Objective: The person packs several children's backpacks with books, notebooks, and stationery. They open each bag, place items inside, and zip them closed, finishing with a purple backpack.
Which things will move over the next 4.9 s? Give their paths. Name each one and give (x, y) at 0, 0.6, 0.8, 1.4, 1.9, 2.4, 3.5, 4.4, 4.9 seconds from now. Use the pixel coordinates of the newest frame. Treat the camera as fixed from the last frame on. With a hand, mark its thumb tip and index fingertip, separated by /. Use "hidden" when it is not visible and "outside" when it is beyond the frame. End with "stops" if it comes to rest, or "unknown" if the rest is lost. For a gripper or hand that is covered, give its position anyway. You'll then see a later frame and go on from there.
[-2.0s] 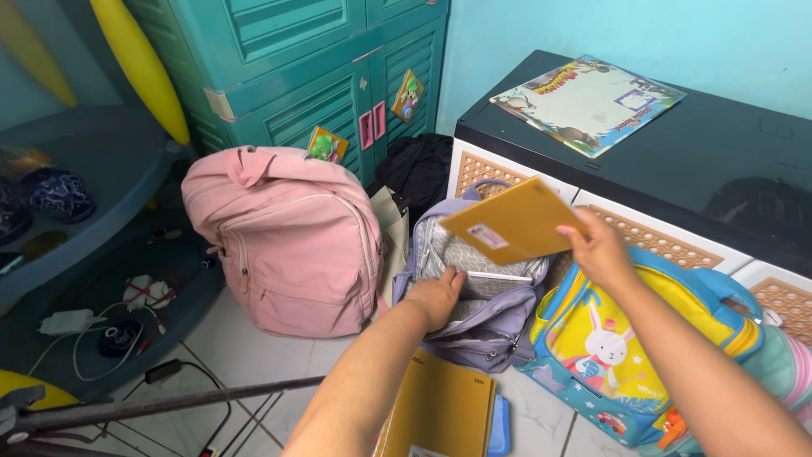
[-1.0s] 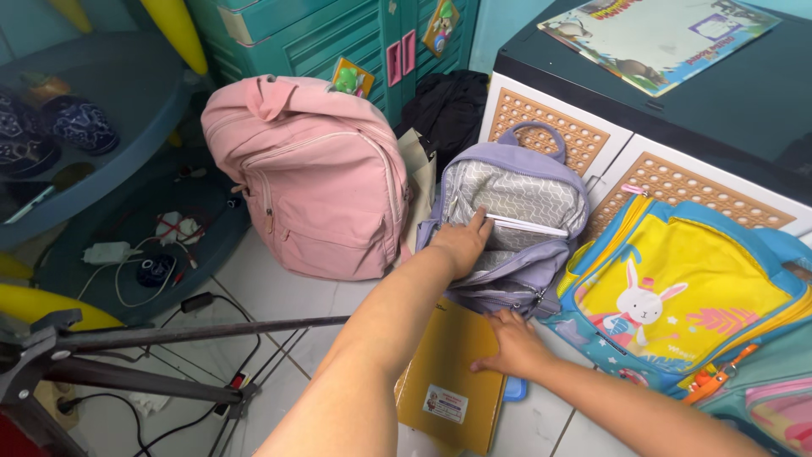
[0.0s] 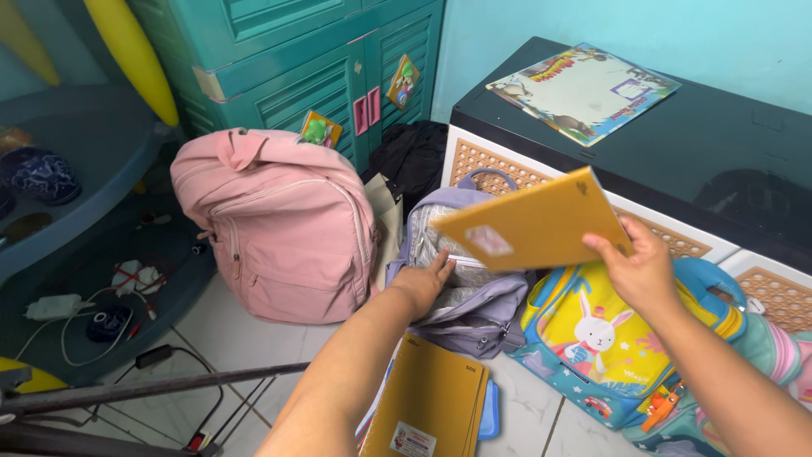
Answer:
purple backpack: (464, 279) (467, 274) (467, 271) (468, 269) (470, 257) (468, 276) (471, 267) (470, 269) (464, 246)
mustard-brown notebook: (533, 225) (485, 236) (472, 249) hidden hidden hidden hidden hidden hidden
mustard-brown notebook: (429, 404) (429, 404) (429, 404) (427, 409) (462, 364) (514, 188) hidden hidden hidden
mustard-brown notebook: hidden hidden hidden hidden (435, 404) (435, 404) (435, 403) (431, 407) (520, 267)
left hand: (419, 293)/(450, 260) (419, 292)/(451, 259) (423, 289)/(451, 258) (425, 292)/(449, 257) (418, 291)/(450, 255) (423, 288)/(446, 257) (422, 286)/(440, 252) (421, 288)/(446, 252) (432, 280)/(440, 246)
right hand: (587, 241)/(590, 226) (516, 242)/(507, 221) (502, 264)/(487, 240) (458, 395)/(465, 352) (506, 347)/(505, 333) (565, 201)/(570, 191) (461, 381)/(456, 366) (448, 388)/(452, 370) (586, 273)/(624, 249)

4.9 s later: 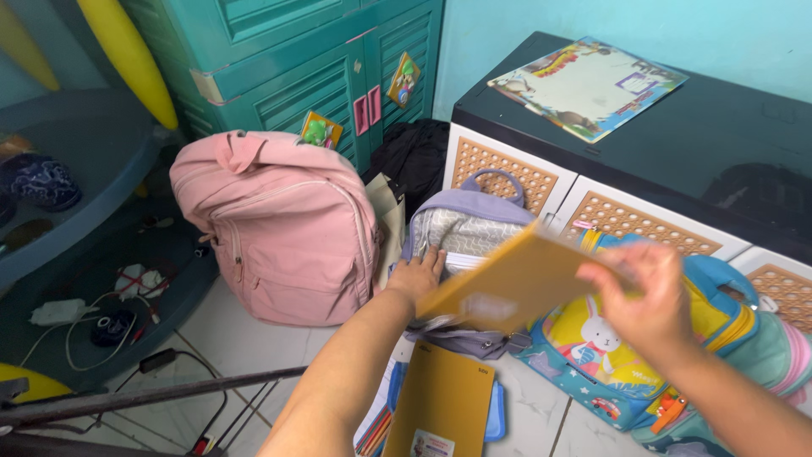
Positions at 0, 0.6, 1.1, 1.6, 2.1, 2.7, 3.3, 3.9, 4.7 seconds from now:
purple backpack: (464, 248) (470, 284) (471, 279) (475, 272) (475, 271) (472, 279) (477, 277) (476, 264) (475, 268)
mustard-brown notebook: (514, 281) (503, 219) (465, 259) hidden hidden hidden hidden hidden hidden
mustard-brown notebook: (440, 405) (440, 405) (440, 405) (437, 418) (448, 416) (508, 224) (480, 258) (476, 232) hidden
left hand: (432, 283)/(440, 248) (423, 271)/(428, 254) (421, 273)/(429, 251) (421, 283)/(433, 253) (419, 287)/(438, 251) (418, 279)/(437, 256) (450, 218)/(456, 201) (459, 209)/(452, 181) (421, 308)/(428, 297)
right hand: (589, 273)/(627, 248) (531, 217)/(525, 196) (495, 281)/(469, 261) (459, 416)/(459, 347) (470, 394)/(463, 372) (549, 224)/(554, 209) (519, 267)/(499, 253) (497, 242)/(475, 221) (489, 289)/(484, 272)

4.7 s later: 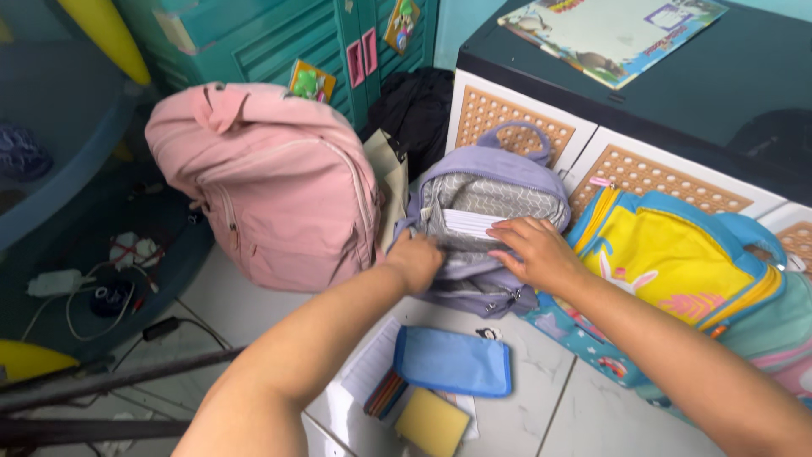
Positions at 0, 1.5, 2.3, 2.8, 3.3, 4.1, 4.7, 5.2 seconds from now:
purple backpack: (486, 231) (466, 223) (468, 224) (472, 230) (471, 236) (474, 241) (472, 229) (474, 232)
blue pencil case: (453, 362) (477, 393) (445, 217) (451, 254) hidden hidden hidden hidden
yellow rectangular pad: (433, 423) (433, 423) (433, 423) (433, 423) (433, 423) (419, 441) (467, 253) (469, 274)
left hand: (427, 273)/(434, 261) (443, 295)/(472, 276) (444, 302)/(471, 293) (437, 300)/(467, 287) (445, 287)/(455, 284) (434, 227)/(441, 217) (457, 309)/(457, 280) (432, 325)/(441, 318)
right hand: (501, 255)/(496, 237) (499, 400)/(499, 372) (458, 237)/(459, 196) (481, 240)/(470, 231) (470, 266)/(471, 263) (439, 452)/(431, 400) (479, 264)/(469, 227) (480, 282)/(467, 252)

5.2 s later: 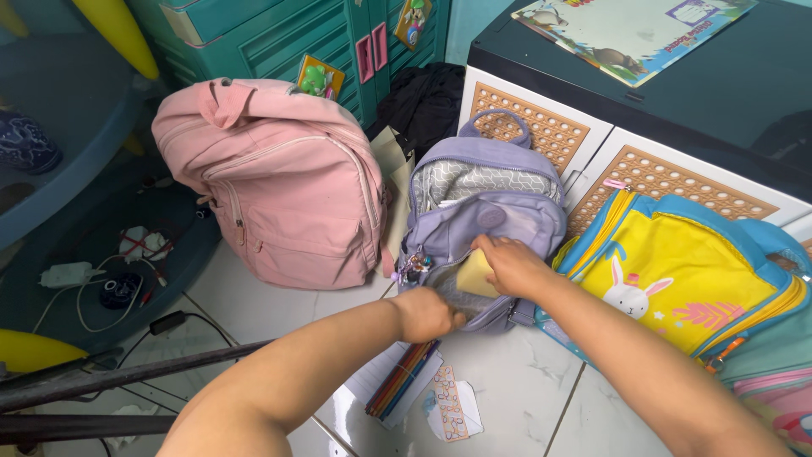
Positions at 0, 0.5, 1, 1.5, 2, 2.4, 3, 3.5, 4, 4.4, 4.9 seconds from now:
yellow rectangular pad: (478, 274) (470, 289) (481, 286) stops
bunch of colored pencils: (402, 378) (402, 378) (392, 386) (476, 393) (460, 281) (468, 308) stops
white printed papers: (387, 378) (387, 378) (387, 378) (387, 378) (387, 378) (387, 378) (390, 379) (402, 384) (436, 389) (447, 372) (405, 373)
orange patterned paper strip: (449, 402) (449, 402) (449, 402) (449, 402) (449, 402) (449, 402) (449, 402) (449, 402) (489, 440) (496, 427) hidden
left hand: (439, 325)/(448, 318) (435, 320)/(442, 317) (429, 315)/(438, 312) (422, 326)/(429, 321) (437, 326)/(442, 322) (436, 317)/(441, 314) (427, 307)/(429, 306) (432, 304)/(436, 300) (402, 304)/(414, 283) (443, 345)/(443, 339) (396, 360)/(372, 335)
right hand: (489, 282)/(476, 251) (469, 278)/(468, 261) (419, 365)/(402, 353) (526, 375)/(486, 359) (496, 275)/(474, 266) (480, 309)/(481, 303) (408, 372)/(433, 341) (410, 352)/(421, 340) (464, 358)/(452, 349) (476, 356)/(469, 340) (464, 393)/(456, 375)

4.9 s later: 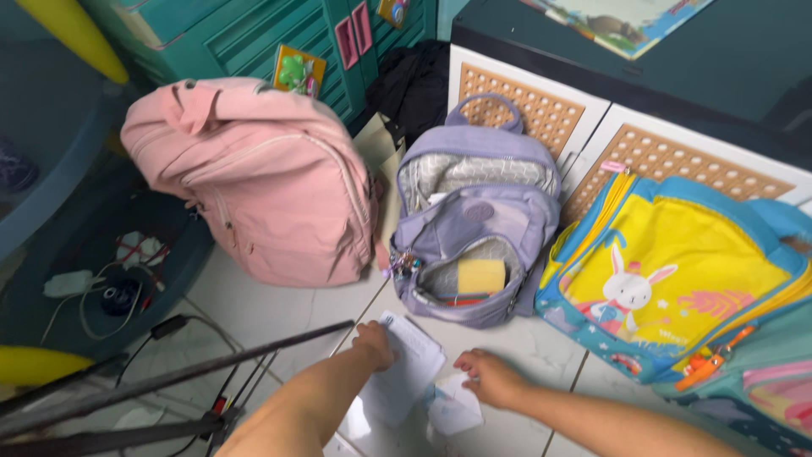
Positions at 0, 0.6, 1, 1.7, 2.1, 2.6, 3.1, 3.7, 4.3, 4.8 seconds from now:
yellow rectangular pad: (481, 277) (481, 277) (481, 277) (481, 277) (475, 301) (461, 296) stops
white printed papers: (405, 368) (408, 367) (488, 318) (478, 234) (485, 244) (484, 277) (473, 267) (461, 262) stops
left hand: (397, 354)/(372, 330) (400, 366)/(406, 343) (459, 292)/(455, 292) (461, 320)/(460, 270) (455, 319)/(465, 299) (442, 313)/(429, 306) (451, 204)/(449, 195) (445, 186)/(443, 178) (454, 193)/(451, 185) (462, 228)/(456, 181)
right hand: (465, 387)/(458, 369) (452, 386)/(457, 329) (513, 318)/(510, 300) (508, 231)/(504, 219) (510, 240)/(508, 230) (522, 282)/(515, 265) (496, 267)/(486, 247) (482, 258)/(472, 243) (479, 262)/(472, 245) (486, 274)/(488, 250)

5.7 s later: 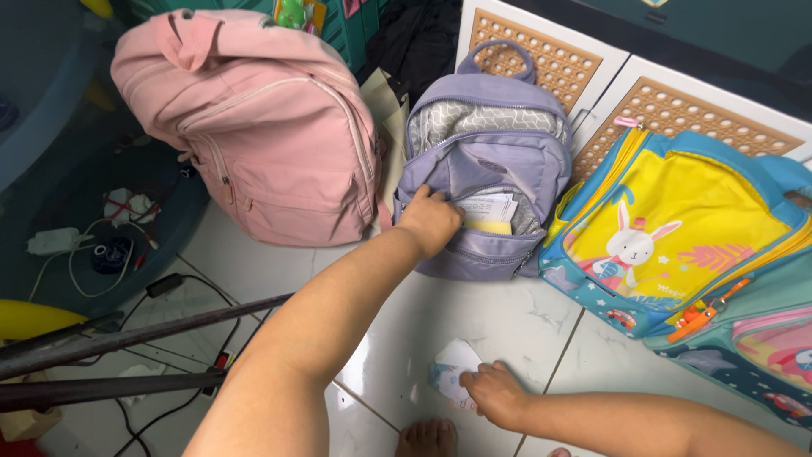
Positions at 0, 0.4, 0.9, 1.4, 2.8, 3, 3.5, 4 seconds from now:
purple backpack: (483, 178) (485, 179) (481, 181) (488, 181) (485, 184) (482, 181) (484, 184) (484, 194)
small white and blue folded paper: (455, 373) (463, 379) (462, 373) (508, 320) (476, 269) (469, 268) (472, 263) (474, 276)
left hand: (441, 227)/(449, 221) (449, 228)/(457, 209) (455, 259)/(462, 255) (461, 280)/(472, 243) (448, 236)/(463, 234) (450, 235)/(459, 237) (452, 232)/(464, 217) (464, 247)/(469, 228)
right hand: (482, 407)/(466, 384) (483, 395)/(460, 366) (484, 371)/(464, 355) (513, 323)/(508, 301) (492, 275)/(486, 272) (462, 268)/(467, 264) (485, 256)/(472, 252) (498, 259)/(483, 247)

